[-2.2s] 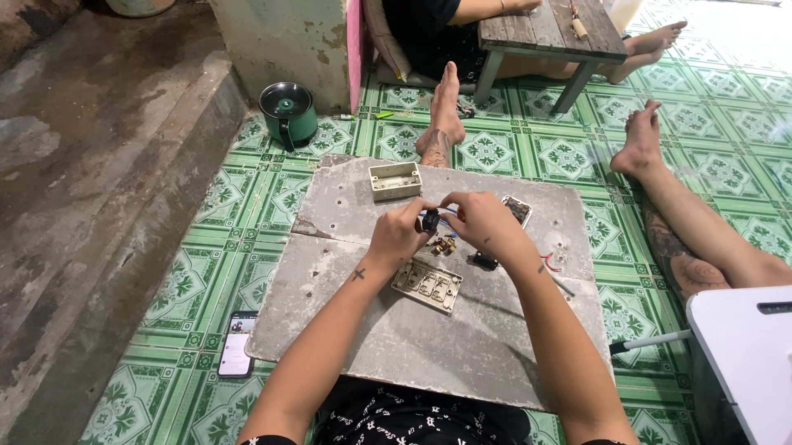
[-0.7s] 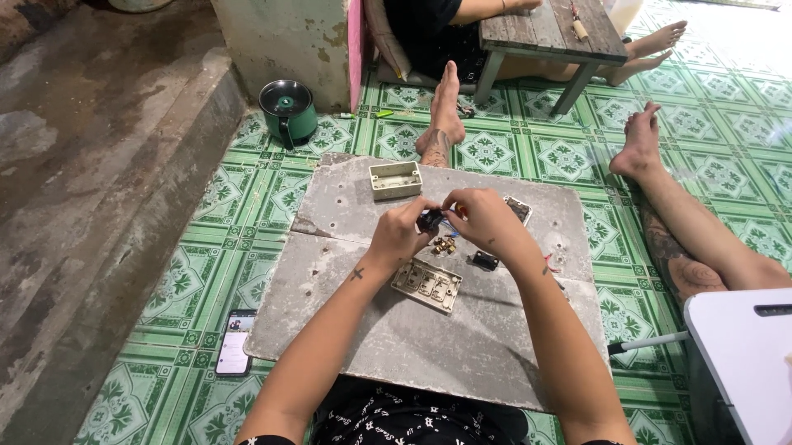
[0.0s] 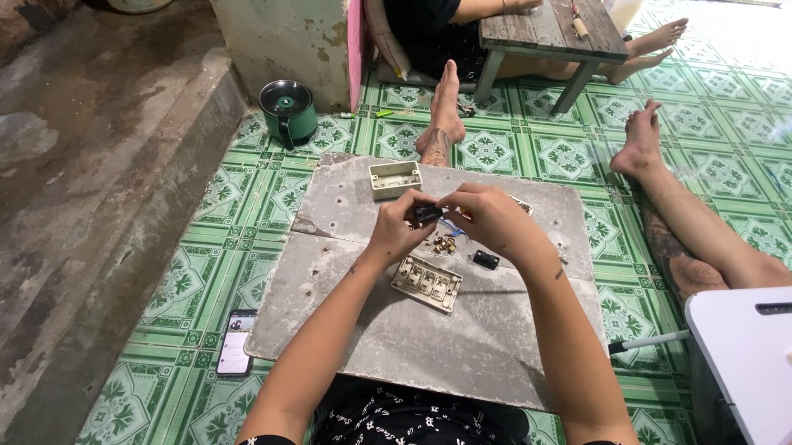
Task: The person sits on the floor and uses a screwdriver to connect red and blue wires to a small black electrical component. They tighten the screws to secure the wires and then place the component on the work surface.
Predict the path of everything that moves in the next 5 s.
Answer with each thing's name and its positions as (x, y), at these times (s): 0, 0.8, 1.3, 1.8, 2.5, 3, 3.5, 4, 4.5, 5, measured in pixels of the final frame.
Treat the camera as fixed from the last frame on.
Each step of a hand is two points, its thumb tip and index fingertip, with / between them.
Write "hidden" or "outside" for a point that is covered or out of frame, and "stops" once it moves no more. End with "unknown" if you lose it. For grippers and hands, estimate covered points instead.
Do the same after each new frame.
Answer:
small black switch module: (427, 214) (430, 219) (426, 218) (427, 231) (426, 223) (429, 211) (431, 218) (429, 208) (407, 231) (407, 231)
screwdriver with orange and yellow handle: hidden (461, 216) (454, 211) (465, 209) (465, 210) (468, 211) (469, 212) (474, 213) (537, 265) (583, 302)
left hand: (439, 220)/(438, 203) (445, 223)/(439, 208) (428, 229)/(430, 214) (433, 243)/(432, 224) (435, 228)/(437, 216) (428, 217)/(434, 205) (428, 223)/(439, 211) (428, 213)/(435, 202) (393, 214)/(404, 204) (397, 215)/(404, 207)
right hand: (448, 218)/(443, 210) (447, 219)/(450, 214) (447, 217)/(454, 214) (454, 217)/(453, 213) (454, 218)/(451, 211) (454, 219)/(450, 212) (453, 218)/(450, 212) (458, 219)/(452, 212) (470, 220)/(471, 225) (491, 247)/(488, 240)

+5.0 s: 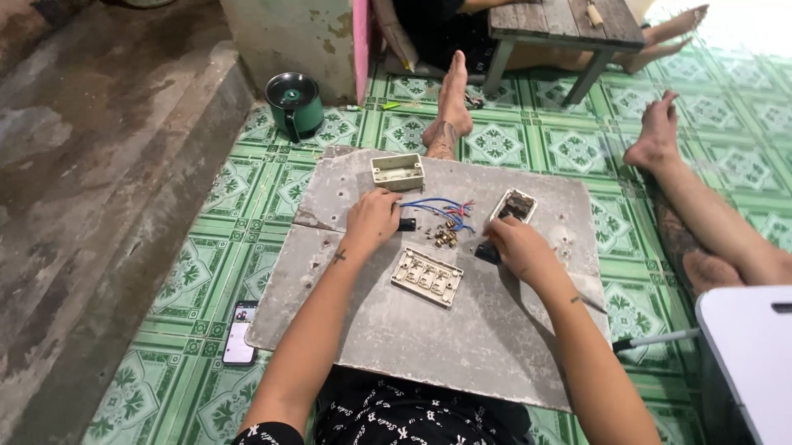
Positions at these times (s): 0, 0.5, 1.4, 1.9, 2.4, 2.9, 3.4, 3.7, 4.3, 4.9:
small black switch module: (406, 224) (406, 218) (397, 210) stops
small black switch module: (488, 252) (487, 249) (468, 224) (432, 219) (436, 220) (442, 221) (450, 225) (455, 226) stops
screwdriver with orange and yellow handle: (579, 295) (556, 268) stops
left hand: (395, 208)/(403, 199) (410, 213)/(405, 214) (470, 233)/(473, 213) (443, 230)/(444, 212) (441, 228)/(446, 211) (448, 229)/(451, 211) (452, 236)/(455, 214) (453, 232)/(458, 211) (455, 236)/(463, 208) (454, 236)/(465, 212)
right hand: (491, 239)/(488, 232) (485, 258)/(485, 243) (473, 241)/(475, 218) (454, 247)/(452, 237) (463, 236)/(462, 228) (473, 227)/(470, 217) (472, 230)/(467, 217) (476, 228)/(469, 214) (479, 227)/(470, 222) (474, 231)/(469, 223)

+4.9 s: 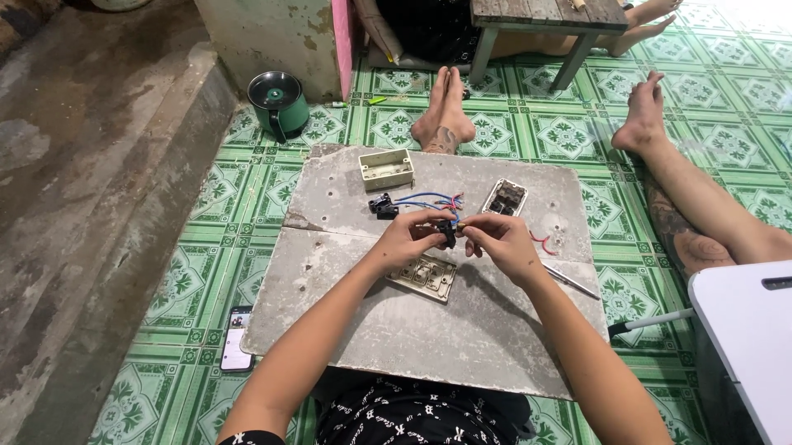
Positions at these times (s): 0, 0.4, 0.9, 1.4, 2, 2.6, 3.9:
small black switch module: (447, 231) (447, 234) (448, 236) (433, 211) (439, 220) (436, 224) (439, 230)
left hand: (446, 235)/(456, 211) (448, 240)/(457, 216) (448, 241)/(456, 221) (431, 216)/(434, 199) (438, 223)/(434, 213) (437, 224)/(438, 211) (440, 236)/(442, 223)
right hand: (466, 229)/(461, 221) (457, 233)/(455, 226) (455, 235)/(456, 226) (468, 231)/(464, 218) (456, 240)/(450, 229) (438, 240)/(448, 237) (458, 232)/(459, 226)

